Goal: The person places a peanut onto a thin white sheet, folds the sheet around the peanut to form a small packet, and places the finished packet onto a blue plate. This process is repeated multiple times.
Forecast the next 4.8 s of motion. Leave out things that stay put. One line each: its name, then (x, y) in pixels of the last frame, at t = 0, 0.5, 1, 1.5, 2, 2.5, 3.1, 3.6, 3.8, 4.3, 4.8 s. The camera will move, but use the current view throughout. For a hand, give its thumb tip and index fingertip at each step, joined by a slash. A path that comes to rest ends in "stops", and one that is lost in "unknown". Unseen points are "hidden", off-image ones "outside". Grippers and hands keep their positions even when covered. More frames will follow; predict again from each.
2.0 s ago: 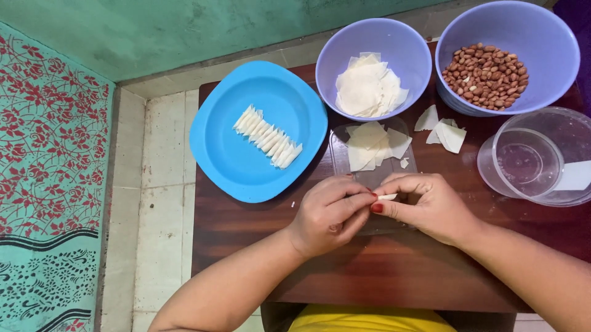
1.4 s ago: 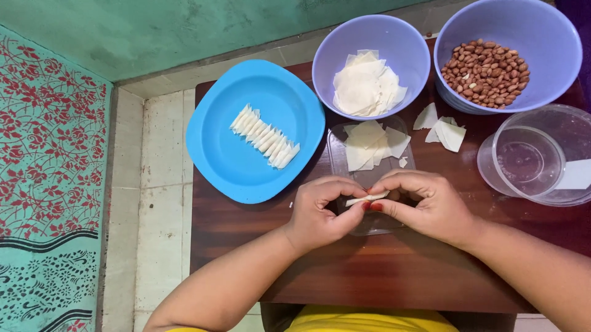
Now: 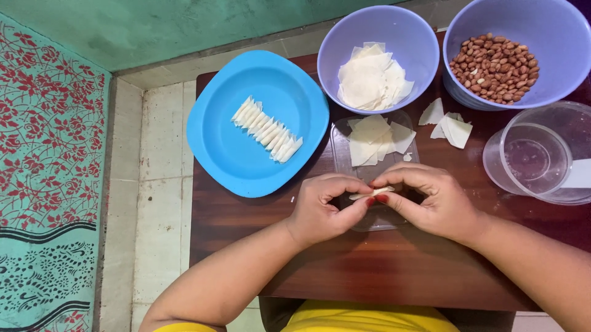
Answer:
small rolled white packet: (372, 193) (371, 197) (369, 197) (367, 197) (369, 198) (379, 193) (382, 192) (381, 199) (376, 201) (389, 193) (384, 192)
left hand: (370, 200)/(368, 194) (369, 202)/(369, 193) (371, 204)/(373, 178) (369, 203)/(373, 178) (363, 203)/(371, 186) (367, 201)/(373, 193) (369, 199)/(372, 190) (372, 205)/(374, 199) (372, 206)/(373, 203) (375, 212)/(379, 192) (369, 201)/(374, 191)
right hand: (381, 195)/(377, 190) (381, 201)/(373, 196) (379, 199)/(374, 197) (378, 200)/(373, 196) (381, 202)/(376, 193) (385, 200)/(382, 195) (382, 208)/(379, 187) (386, 205)/(381, 194) (387, 206)/(381, 198) (391, 199)/(383, 192) (387, 207)/(381, 177)

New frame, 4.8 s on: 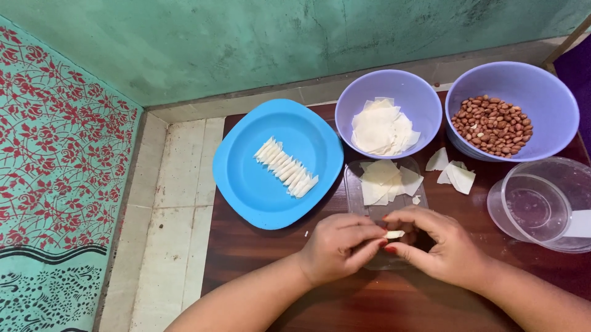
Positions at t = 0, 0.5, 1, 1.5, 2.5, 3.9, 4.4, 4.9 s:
small rolled white packet: (392, 235) (378, 240) (380, 236) (382, 239) (259, 138) (261, 145) stops
left hand: (378, 243)/(383, 233) (379, 245)/(378, 238) (380, 243)/(379, 223) (378, 241)/(386, 229) (247, 146)/(252, 137) (248, 150)/(257, 143) (253, 149)/(256, 143) (328, 172)/(330, 163)
right hand: (394, 250)/(389, 221) (398, 248)/(390, 239) (393, 239)/(385, 227) (392, 240)/(388, 240) (396, 240)/(386, 226) (393, 244)/(386, 237) (393, 244)/(386, 237) (425, 234)/(423, 207)

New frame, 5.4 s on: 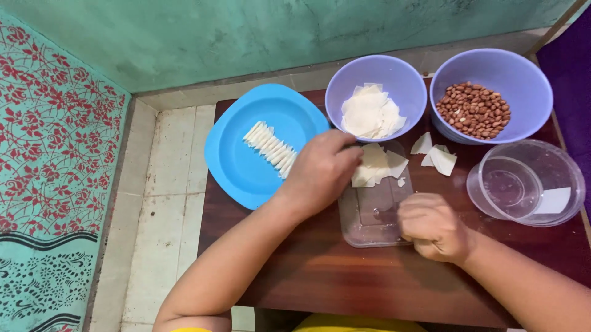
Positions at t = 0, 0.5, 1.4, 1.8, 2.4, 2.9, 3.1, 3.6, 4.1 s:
small stack of thin white sheets: hidden hidden hidden hidden (382, 102) (380, 72) (377, 92) (379, 172) (369, 169)
left hand: (359, 158)/(360, 152) (366, 120)/(379, 101) (361, 88)/(365, 82) (372, 101)/(367, 94) (376, 117)/(370, 104) (371, 76)/(370, 78) (365, 96)/(369, 97) (361, 182)/(371, 167) (356, 192)/(355, 182)
right hand: (405, 223)/(410, 242) (399, 204)/(383, 207) (397, 204)/(381, 205) (397, 204)/(381, 205) (397, 206)/(382, 207) (402, 213)/(385, 206) (407, 207)/(391, 201) (412, 181)/(397, 177) (397, 186)/(385, 184)

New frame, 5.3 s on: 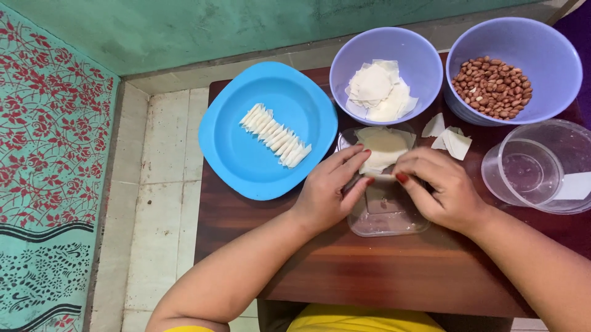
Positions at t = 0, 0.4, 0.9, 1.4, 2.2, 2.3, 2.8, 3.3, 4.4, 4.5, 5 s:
single thin white sheet: (380, 171) (380, 180) (377, 183) (375, 184) (380, 189) (379, 187) (380, 188) (379, 191) (376, 186) (376, 186) (373, 181)
left hand: (369, 178)/(370, 150) (367, 182)/(371, 177) (370, 183)/(374, 175) (370, 194)/(373, 175) (371, 193)/(376, 176) (368, 189)/(374, 174) (364, 188)/(375, 177) (379, 196)/(379, 181) (363, 182)/(369, 177) (362, 181)/(367, 176) (357, 175)/(361, 169)
right hand: (399, 174)/(391, 175) (403, 172)/(399, 162) (383, 190)/(384, 183) (386, 189)/(383, 184) (392, 187)/(387, 183) (395, 185)/(389, 183) (394, 187)/(389, 187) (391, 190)/(385, 191) (394, 187)/(388, 188) (395, 186)/(389, 188) (397, 189)/(388, 182)

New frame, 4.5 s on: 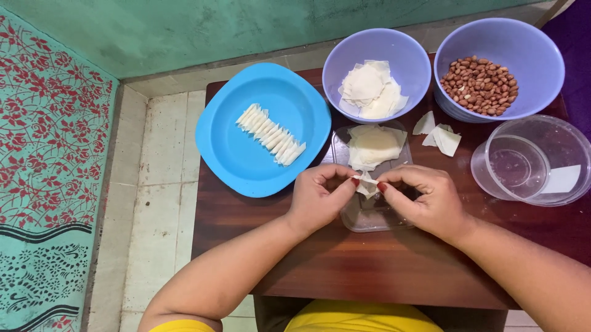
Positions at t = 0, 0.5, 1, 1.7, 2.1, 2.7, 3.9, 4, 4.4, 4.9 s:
single thin white sheet: (367, 185) (364, 180) (376, 196) (374, 188) (371, 184) (370, 170) (372, 204) (372, 205) (376, 194) (374, 195)
left hand: (354, 181)/(358, 176) (348, 175)/(352, 169) (363, 191)/(366, 186) (356, 186)/(361, 177) (355, 184)/(360, 177) (345, 167)/(343, 161) (365, 199)/(376, 175) (362, 199)/(370, 176) (351, 188)/(361, 183) (351, 191)/(360, 188)
right hand: (385, 185)/(380, 187) (388, 188)/(379, 182) (393, 187)/(382, 158) (387, 186)/(388, 156) (390, 182)/(393, 154) (399, 169)/(407, 146) (383, 196)/(375, 170) (386, 194)/(374, 172) (392, 177)/(379, 176) (405, 193)/(391, 197)

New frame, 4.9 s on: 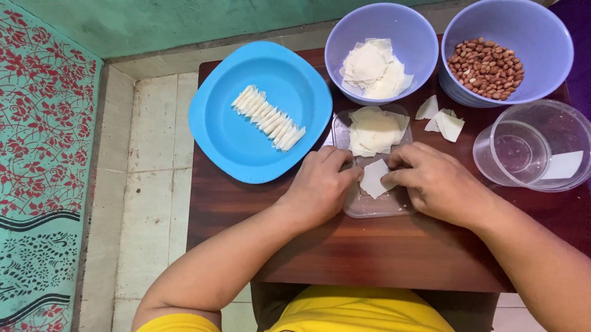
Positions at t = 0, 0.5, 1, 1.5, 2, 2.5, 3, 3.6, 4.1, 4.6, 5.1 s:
left hand: (351, 174)/(361, 171) (355, 191)/(367, 187) (352, 184)/(361, 175) (351, 180)/(361, 173) (359, 188)/(371, 177) (360, 187)/(372, 178) (360, 187)/(372, 177) (362, 195)/(369, 183) stops
right hand: (406, 176)/(391, 180) (416, 189)/(386, 170) (418, 183)/(390, 167) (419, 180)/(386, 160) (578, 117)/(566, 88) (491, 50)/(485, 36) (485, 52)/(479, 47) (500, 48)/(501, 32) (382, 184)/(389, 186) stops

